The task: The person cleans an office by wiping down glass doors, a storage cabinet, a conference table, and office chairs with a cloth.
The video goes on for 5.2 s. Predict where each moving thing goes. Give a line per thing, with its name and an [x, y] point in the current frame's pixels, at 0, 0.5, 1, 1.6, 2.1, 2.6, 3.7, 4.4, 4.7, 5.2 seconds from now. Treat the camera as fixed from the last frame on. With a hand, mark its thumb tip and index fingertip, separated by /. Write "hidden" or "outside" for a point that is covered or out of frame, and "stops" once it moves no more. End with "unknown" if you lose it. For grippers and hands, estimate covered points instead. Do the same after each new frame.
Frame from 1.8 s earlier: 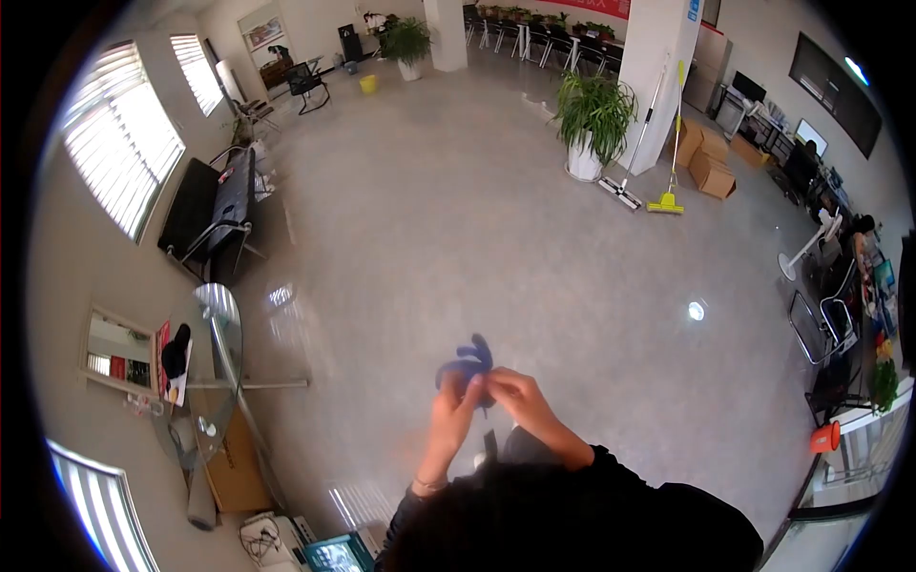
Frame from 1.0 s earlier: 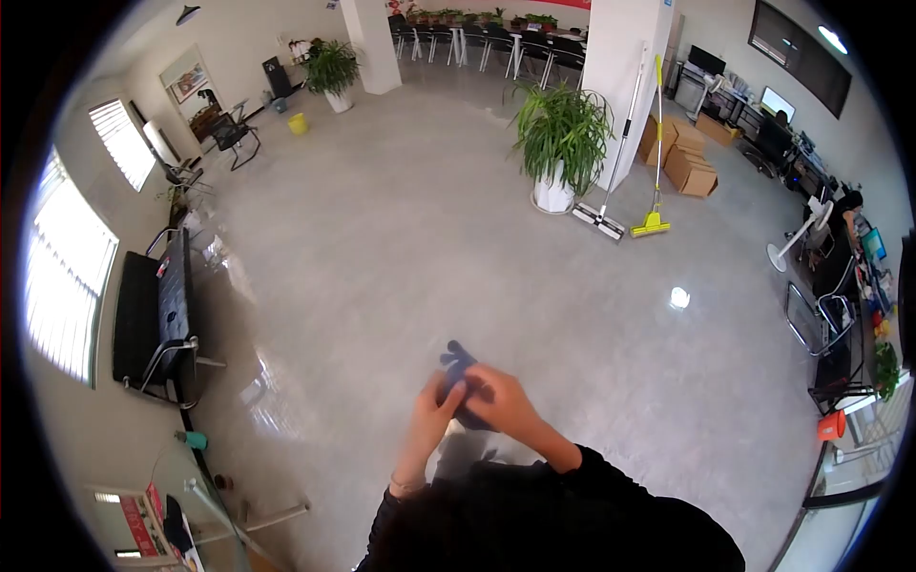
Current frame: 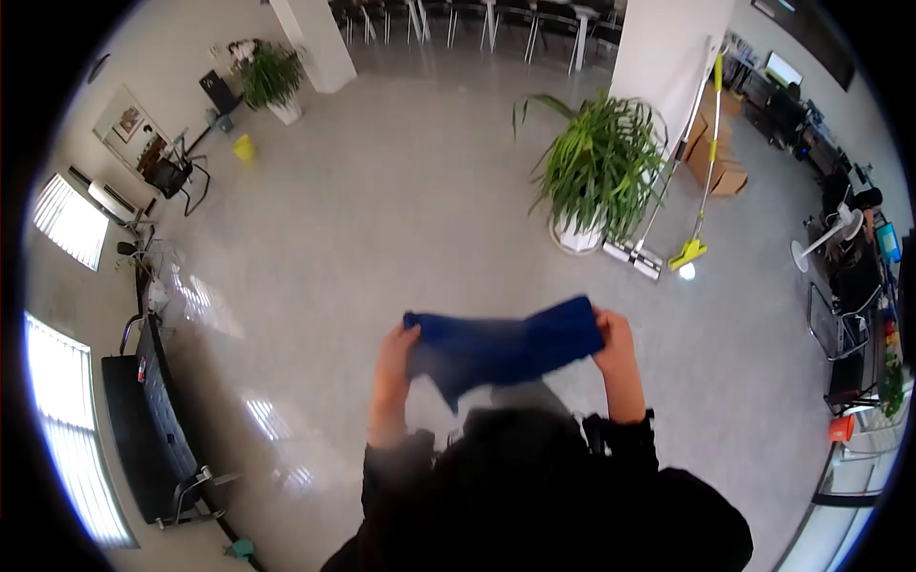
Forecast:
blue cleaning cloth: [498, 349] [414, 168] [406, 73] [416, 28] [419, 30] [417, 4] outside outside outside outside
left hand: [415, 327]/[425, 324] [354, 198]/[360, 179] [367, 80]/[371, 82] [391, 38]/[391, 35] [397, 35]/[395, 36] [433, 3]/[431, 4] outside outside outside outside
right hand: [599, 322]/[584, 306] [468, 127]/[465, 132] [447, 55]/[452, 51] [446, 19]/[445, 18] [443, 25]/[442, 24] [463, 15]/[465, 15] outside outside stops

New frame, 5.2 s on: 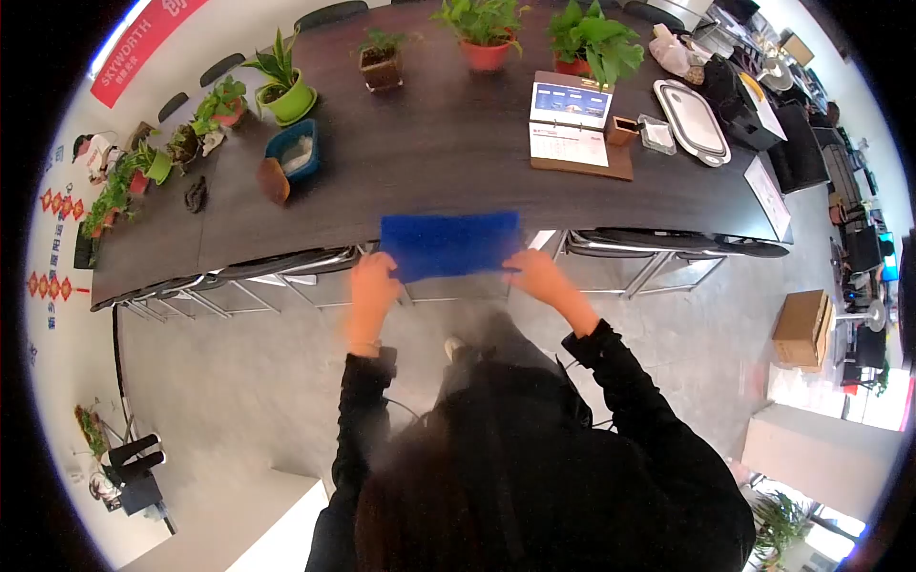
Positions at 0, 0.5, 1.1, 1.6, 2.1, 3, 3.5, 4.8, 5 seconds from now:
blue cleaning cloth: [451, 245] [428, 252] [366, 251] [432, 240] [467, 250] [407, 250] [453, 246] [475, 249] [473, 254]
left hand: [391, 282]/[390, 266] [468, 251]/[466, 241] [361, 249]/[364, 243] [451, 260]/[457, 246] [468, 247]/[466, 241] [418, 264]/[420, 245] [458, 266]/[467, 239] [497, 261]/[507, 233] [471, 267]/[470, 236]
right hand: [510, 274]/[508, 258] [476, 252]/[481, 236] [365, 252]/[377, 243] [466, 260]/[473, 240] [477, 245]/[487, 250] [433, 264]/[442, 252] [486, 263]/[483, 236] [528, 256]/[523, 236] [518, 265]/[511, 246]

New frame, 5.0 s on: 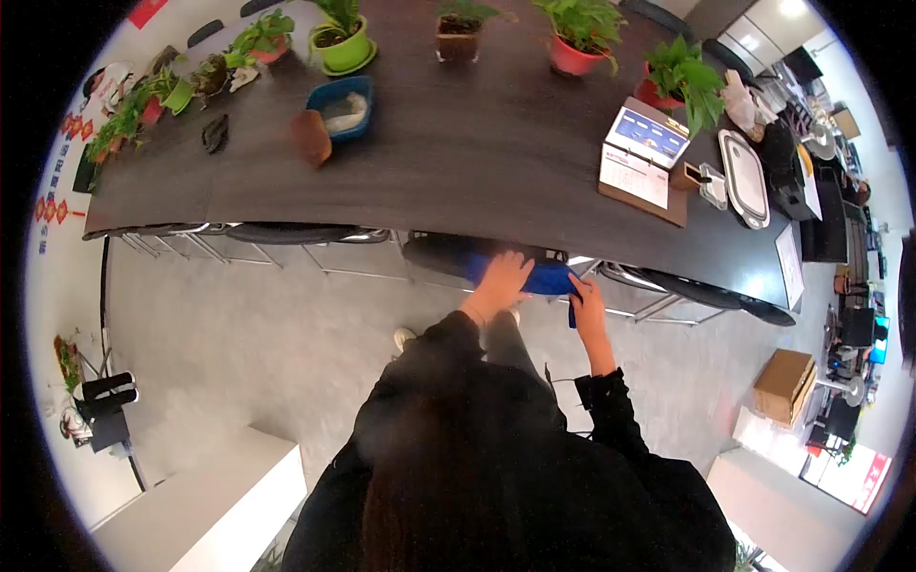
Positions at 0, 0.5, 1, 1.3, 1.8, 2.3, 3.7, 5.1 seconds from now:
blue cleaning cloth: [532, 276] [372, 326] [287, 306] [274, 282] [232, 194] [240, 220] [256, 219] [259, 231]
left hand: [529, 289]/[536, 257] [343, 327]/[338, 315] [265, 328]/[262, 321] [249, 303]/[244, 297] [198, 214]/[197, 208] [218, 239]/[223, 224] [240, 242]/[247, 218] [253, 248]/[255, 227]
right hand: [573, 296]/[571, 275] [395, 337]/[391, 309] [308, 301]/[306, 288] [307, 280]/[306, 266] [277, 192]/[270, 183] [263, 248]/[267, 228] [254, 246]/[255, 222] [270, 253]/[260, 229]

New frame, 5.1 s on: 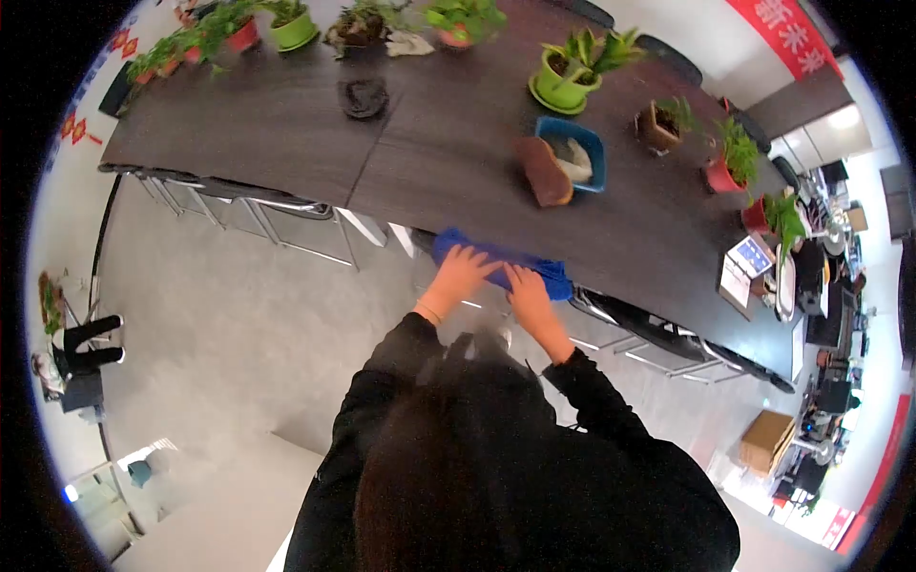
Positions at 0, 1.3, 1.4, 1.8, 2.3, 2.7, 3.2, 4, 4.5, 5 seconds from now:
blue cleaning cloth: [501, 265] [226, 217] [227, 211] [207, 153] [191, 135] [212, 166] [208, 165] [249, 174] [209, 164] [200, 167]
left hand: [482, 281]/[500, 259] [208, 241]/[208, 223] [210, 244]/[212, 227] [176, 159]/[186, 144] [167, 136]/[180, 127] [187, 193]/[198, 167] [204, 186]/[210, 168] [252, 194]/[264, 179] [204, 187]/[212, 169] [198, 187]/[205, 170]
right hand: [509, 293]/[508, 264] [231, 202]/[233, 201] [230, 204]/[233, 199] [243, 138]/[243, 133] [213, 135]/[212, 122] [213, 197]/[226, 178] [210, 191]/[216, 172] [267, 196]/[270, 179] [210, 189]/[211, 166] [206, 186]/[205, 172]

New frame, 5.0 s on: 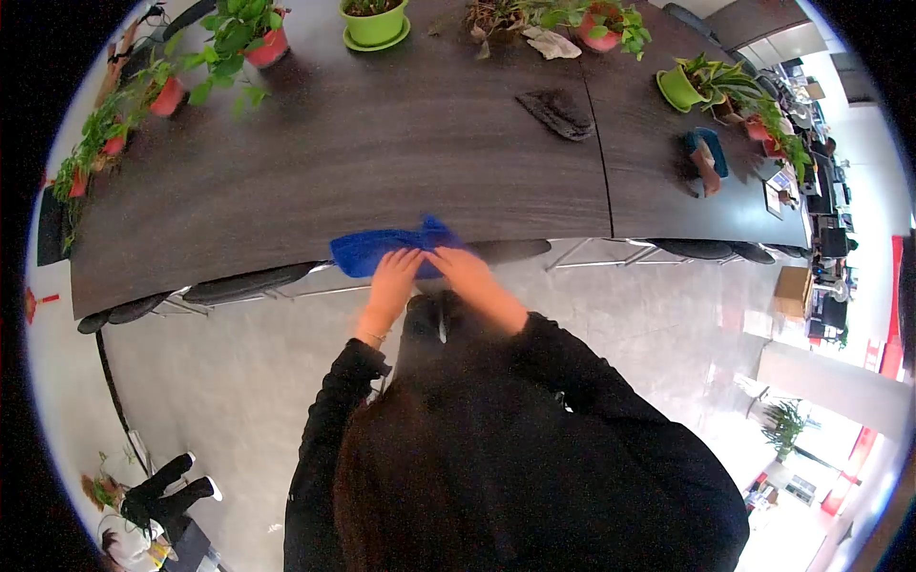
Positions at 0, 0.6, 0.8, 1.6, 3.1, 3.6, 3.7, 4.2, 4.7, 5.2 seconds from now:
blue cleaning cloth: [398, 247] [457, 251] [445, 252] [288, 344] [192, 281] [237, 284] [260, 277] [237, 303] [166, 404] [117, 348]
left hand: [411, 278]/[420, 249] [435, 278]/[443, 251] [410, 277]/[397, 248] [236, 349]/[234, 318] [185, 305]/[182, 284] [255, 294]/[255, 273] [281, 284]/[283, 269] [229, 323]/[230, 313] [160, 414]/[154, 408] [123, 381]/[126, 372]
right hand: [446, 272]/[430, 253] [509, 267]/[518, 238] [506, 265]/[519, 242] [333, 315]/[329, 277] [199, 298]/[195, 285] [279, 285]/[267, 271] [304, 282]/[293, 269] [263, 321]/[255, 305] [170, 395]/[172, 388] [109, 320]/[109, 314]

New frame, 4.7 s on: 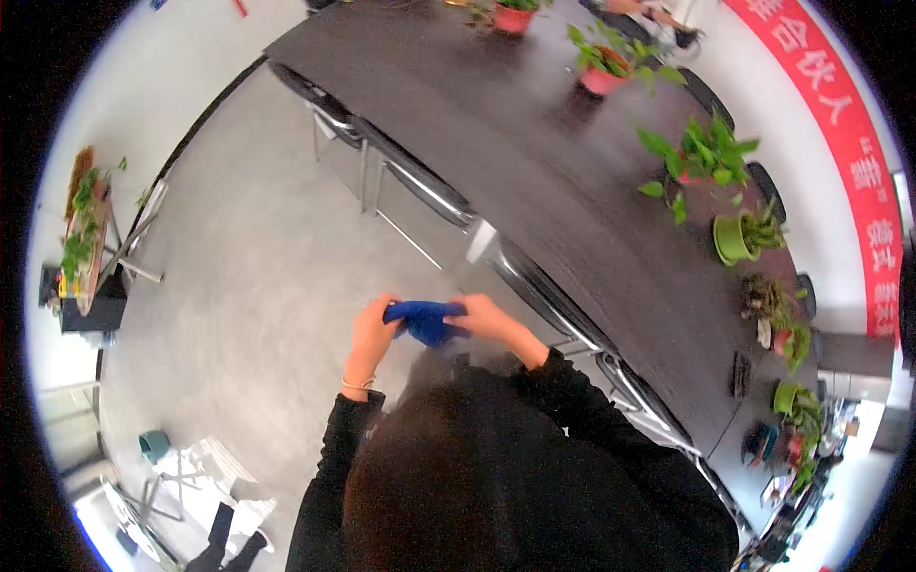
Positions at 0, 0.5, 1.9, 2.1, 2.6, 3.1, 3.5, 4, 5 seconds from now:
blue cleaning cloth: [426, 320] [455, 206] [370, 127] [413, 156] [366, 157] [215, 149] [215, 115] [223, 59] [270, 41]
left hand: [403, 318]/[401, 304] [419, 241]/[420, 232] [380, 156]/[386, 168] [414, 198]/[414, 198] [349, 144]/[373, 143] [206, 149]/[219, 151] [211, 111]/[217, 107] [219, 54]/[229, 49] [246, 53]/[255, 47]
right hand: [448, 322]/[449, 315] [491, 179]/[490, 170] [366, 137]/[365, 111] [420, 172]/[415, 145] [386, 156]/[401, 146] [228, 117]/[232, 118] [207, 95]/[214, 104] [234, 48]/[241, 52] [252, 64]/[259, 55]

